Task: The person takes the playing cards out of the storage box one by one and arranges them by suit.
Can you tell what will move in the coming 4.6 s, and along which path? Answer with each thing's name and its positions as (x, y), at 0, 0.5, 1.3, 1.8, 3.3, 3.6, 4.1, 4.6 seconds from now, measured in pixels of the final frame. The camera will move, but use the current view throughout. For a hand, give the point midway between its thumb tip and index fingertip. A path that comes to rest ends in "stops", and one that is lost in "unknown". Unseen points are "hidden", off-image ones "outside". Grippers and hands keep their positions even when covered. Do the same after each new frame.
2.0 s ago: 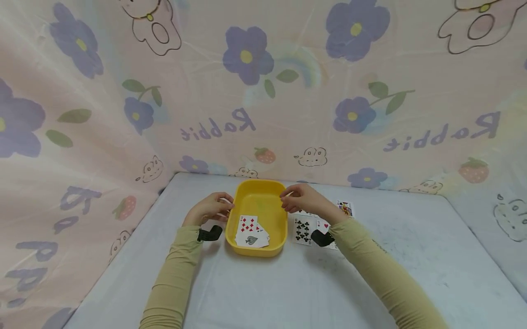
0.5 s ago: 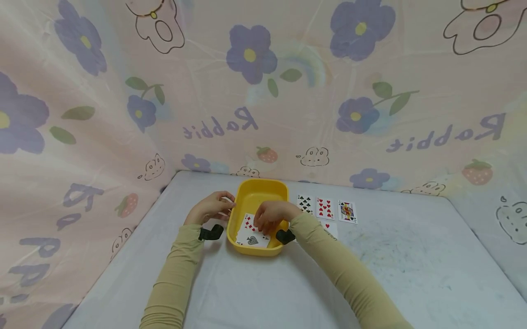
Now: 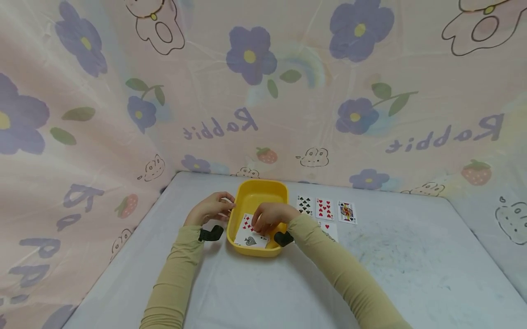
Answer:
ace of spades card: (250, 240) (253, 227) (338, 212) (355, 236) (351, 238) stops
right hand: (256, 231) (261, 222) (351, 215) (368, 239) (349, 216) (296, 199) (257, 202) (252, 210)

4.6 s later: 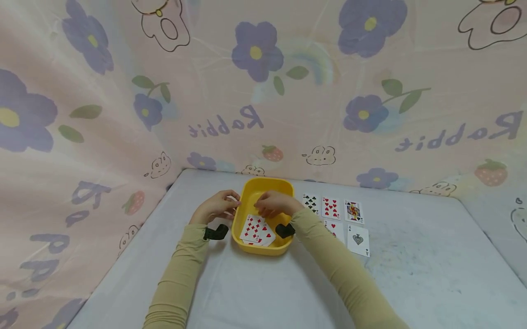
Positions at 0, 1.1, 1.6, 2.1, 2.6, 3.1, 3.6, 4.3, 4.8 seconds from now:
nine of diamonds card: (253, 228) (258, 230) (275, 212) (304, 203) (361, 195) (380, 210) (378, 214) stops
right hand: (257, 209) (261, 217) (284, 199) (323, 203) (377, 209) (395, 224) stops

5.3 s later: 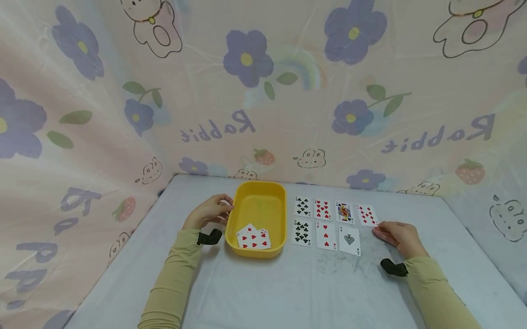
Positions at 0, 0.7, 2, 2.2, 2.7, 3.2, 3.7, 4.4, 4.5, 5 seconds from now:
six of hearts card: (254, 240) (254, 240) (253, 242) (254, 242) (255, 241) (255, 217) (269, 206) (309, 215) (322, 219) (332, 243)
queen of diamonds card: (263, 233) (263, 233) hidden hidden hidden (250, 225) (258, 233) stops
right hand: (382, 224) (305, 195) (255, 228) (255, 230) (258, 236) (262, 214) (276, 204) (323, 221) (330, 224) (344, 246)

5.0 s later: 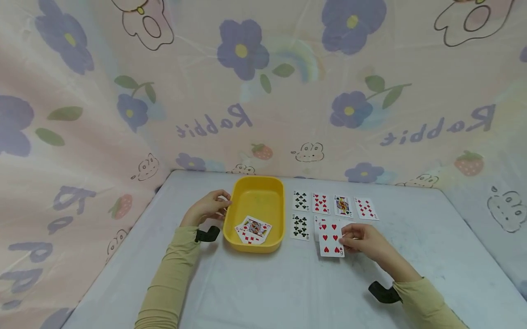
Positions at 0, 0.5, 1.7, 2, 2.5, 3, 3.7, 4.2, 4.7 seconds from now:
six of hearts card: (330, 238) (329, 260) (327, 265) (325, 269) stops
right hand: (342, 240) (340, 260) (340, 265) (339, 248) (285, 206) (256, 210) (249, 225) (248, 229) (252, 231)

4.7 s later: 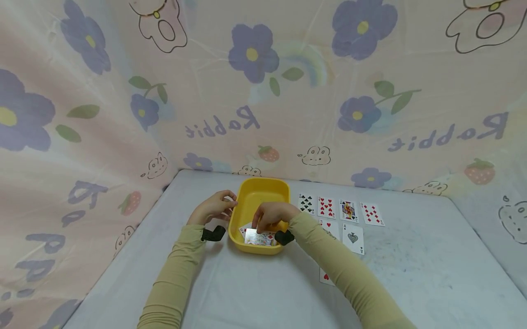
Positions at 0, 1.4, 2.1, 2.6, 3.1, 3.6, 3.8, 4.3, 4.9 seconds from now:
queen of diamonds card: (260, 238) (303, 214) (358, 225) (385, 239) (386, 243) (384, 245) stops
right hand: (257, 232) (312, 207) (369, 220) (397, 237) (398, 242) (396, 245) (396, 245) (373, 216) (282, 195)

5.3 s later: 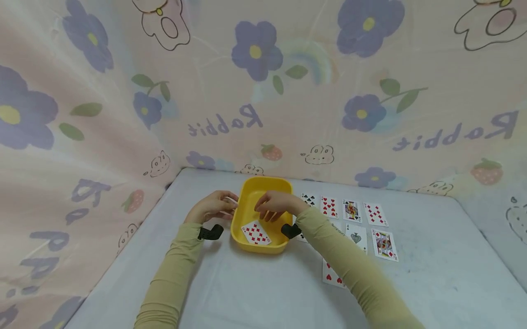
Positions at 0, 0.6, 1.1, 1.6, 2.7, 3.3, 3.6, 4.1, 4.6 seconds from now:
ten of diamonds card: (256, 234) (256, 234) (260, 232) (262, 232) (293, 208) (329, 219) (349, 226) (385, 246) (403, 274)
right hand: (259, 212) (256, 220) (263, 219) (267, 221) (311, 205) (344, 226) (363, 242) (398, 266) (422, 293)

